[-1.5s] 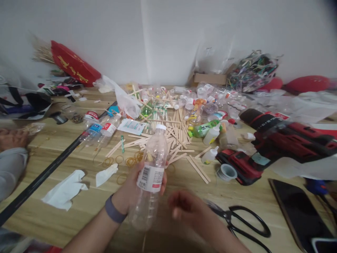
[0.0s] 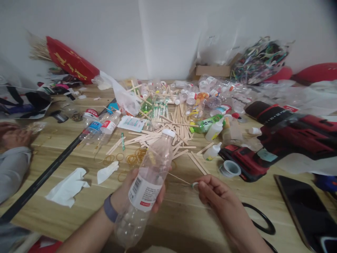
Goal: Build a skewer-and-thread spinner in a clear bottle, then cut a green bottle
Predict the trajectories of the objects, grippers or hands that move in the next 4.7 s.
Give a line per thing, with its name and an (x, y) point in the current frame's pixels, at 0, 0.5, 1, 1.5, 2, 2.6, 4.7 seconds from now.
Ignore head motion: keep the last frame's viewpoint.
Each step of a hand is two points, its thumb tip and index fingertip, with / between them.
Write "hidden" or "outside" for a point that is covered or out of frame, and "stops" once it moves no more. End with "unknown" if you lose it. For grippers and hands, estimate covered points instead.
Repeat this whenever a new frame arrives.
clear plastic bottle spinner with white cap: (146, 188) (152, 188) (140, 175) (139, 169) (142, 127) (158, 154) hidden
white pull ring on thread: (195, 186) (182, 184) (172, 181) (165, 178) hidden hidden hidden
left hand: (136, 167)/(170, 173) (142, 166)/(172, 174) (131, 153)/(158, 164) (130, 148)/(158, 157) (138, 141)/(137, 118) (143, 160)/(153, 139) (156, 184)/(161, 182)
right hand: (198, 179)/(195, 186) (182, 180)/(180, 180) (175, 178)/(172, 174) (162, 182)/(159, 176) (197, 160)/(192, 153) (176, 163)/(171, 151) (172, 96)/(174, 93)

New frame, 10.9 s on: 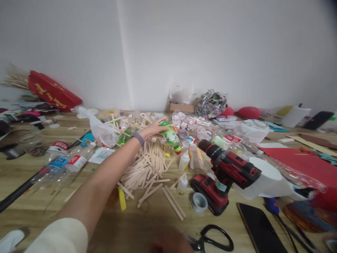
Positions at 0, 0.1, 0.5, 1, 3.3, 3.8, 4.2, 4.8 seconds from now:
green tea bottle: (170, 135) (162, 137) (165, 237) (139, 229) hidden (130, 220) (131, 223) (133, 226)
black scissors: (206, 241) (206, 241) (206, 241) (207, 248) outside outside outside outside
left hand: (170, 127)/(169, 124) (159, 132)/(159, 129) outside/(162, 233) (132, 232)/(144, 231) unknown

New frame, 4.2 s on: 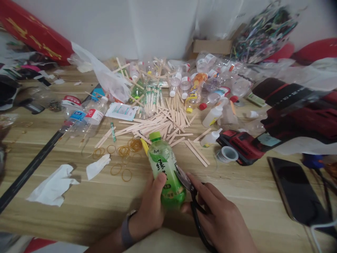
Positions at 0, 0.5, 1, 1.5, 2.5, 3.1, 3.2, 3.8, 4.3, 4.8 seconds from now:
green tea bottle: (160, 167) (163, 169) (169, 173) (171, 176) (178, 183) (183, 188) (184, 188) (184, 197) (182, 193) (176, 186)
black scissors: (194, 197) (196, 198) (197, 198) (203, 203) (241, 196) (251, 205) stops
torn strip of bottle label: hidden hidden hidden hidden hidden hidden hidden (209, 177) (216, 185) (204, 194)
right hand: (192, 201)/(185, 174) (190, 204)/(186, 176) (192, 197)/(185, 176) (192, 201)/(182, 183) (244, 199)/(242, 182) (204, 191)/(193, 181) (204, 191)/(195, 184) (219, 173)/(215, 186) (217, 177)/(219, 190) (192, 187)/(195, 178)

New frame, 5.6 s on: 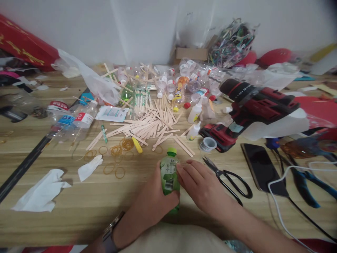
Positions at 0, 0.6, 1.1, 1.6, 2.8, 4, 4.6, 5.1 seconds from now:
green tea bottle: (170, 180) (168, 176) (168, 177) (169, 175) (168, 177) hidden (155, 196) (157, 205)
torn strip of bottle label: hidden hidden hidden hidden hidden (191, 175) (192, 190) (183, 214)
left hand: (173, 191)/(169, 164) (171, 179)/(158, 153) (174, 187)/(159, 154) (175, 191)/(157, 154) (181, 201)/(159, 156) unknown
right hand: (181, 176)/(174, 167) (181, 171)/(176, 162) (180, 175)/(173, 168) (183, 175)/(176, 177) (177, 177)/(181, 190) (192, 153)/(201, 165) (188, 170)/(188, 167) (186, 178)/(173, 174)

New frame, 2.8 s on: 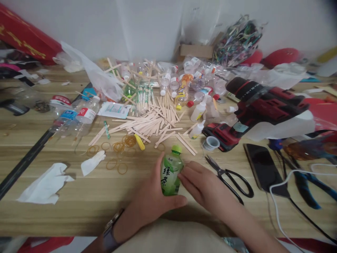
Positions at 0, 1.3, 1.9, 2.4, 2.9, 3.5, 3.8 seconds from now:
green tea bottle: (172, 174) hidden (159, 192) (161, 201) (165, 206) (168, 202) (169, 204)
torn strip of bottle label: hidden (195, 173) (197, 187) (187, 210) (187, 210) hidden hidden
right hand: (180, 174)/(184, 187) (198, 151)/(205, 163) (192, 168)/(193, 164) (191, 175)/(178, 171) (195, 173)/(187, 178) (197, 169)/(191, 177) (192, 169)/(192, 178)

